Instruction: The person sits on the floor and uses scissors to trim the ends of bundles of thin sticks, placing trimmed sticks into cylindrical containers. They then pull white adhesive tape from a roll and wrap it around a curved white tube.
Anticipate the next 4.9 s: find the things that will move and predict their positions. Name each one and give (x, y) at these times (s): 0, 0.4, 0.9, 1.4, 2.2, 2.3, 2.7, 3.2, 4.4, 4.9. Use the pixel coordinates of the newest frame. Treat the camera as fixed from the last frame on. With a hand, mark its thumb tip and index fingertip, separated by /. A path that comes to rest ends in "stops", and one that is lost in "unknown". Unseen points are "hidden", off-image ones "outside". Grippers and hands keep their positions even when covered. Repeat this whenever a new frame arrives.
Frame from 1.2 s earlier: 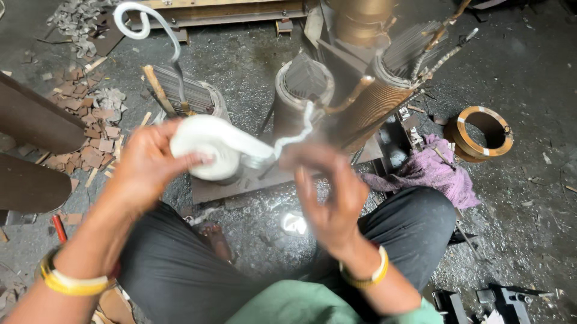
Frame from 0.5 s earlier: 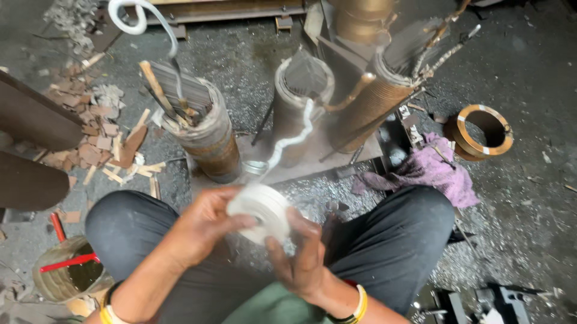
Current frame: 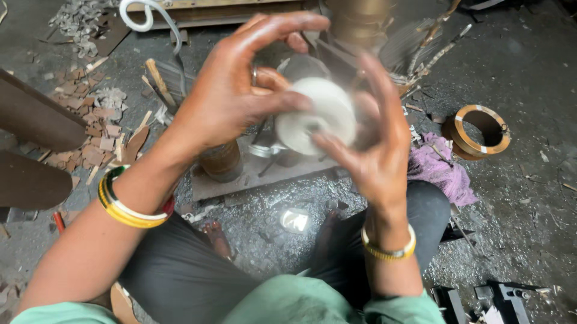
white tape roll: (315, 118) (262, 179) (311, 122) (243, 143) (263, 170) (253, 145) (311, 121) (283, 172) (257, 123) (319, 154)
left hand: (289, 113)/(297, 49) (250, 186)/(263, 162) (299, 125)/(308, 86) (245, 148)/(253, 129) (257, 178)/(267, 156) (250, 151)/(258, 131) (305, 122)/(303, 87) (267, 168)/(276, 146) (268, 121)/(272, 101) (281, 132)/(285, 107)
right hand: (315, 141)/(362, 72) (268, 200)/(270, 185) (301, 144)/(334, 95) (281, 177)/(296, 160) (261, 198)/(267, 187) (295, 171)/(304, 156) (304, 143)/(334, 98) (278, 180)/(290, 171) (314, 145)/(326, 125) (303, 167)/(339, 151)

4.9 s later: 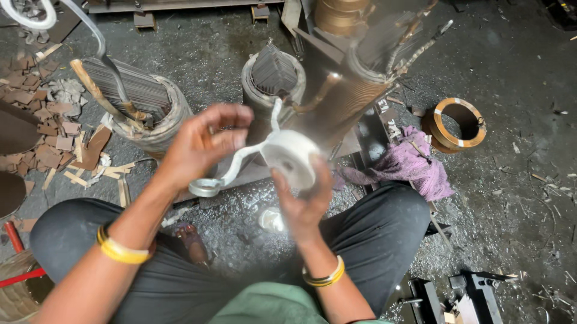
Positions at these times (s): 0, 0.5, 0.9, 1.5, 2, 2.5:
white tape roll: (291, 159) (237, 126) (305, 135) (252, 106) (315, 143) (255, 167)
left hand: (248, 138)/(251, 109) (245, 124)/(249, 108) (259, 107)/(259, 86) (262, 108)/(262, 88) (256, 138)/(265, 114) (255, 165)/(261, 151)
right hand: (275, 173)/(313, 157) (289, 153)/(299, 132) (289, 148)/(326, 119) (289, 142)/(303, 117) (298, 154)/(335, 135) (286, 102)/(299, 65)

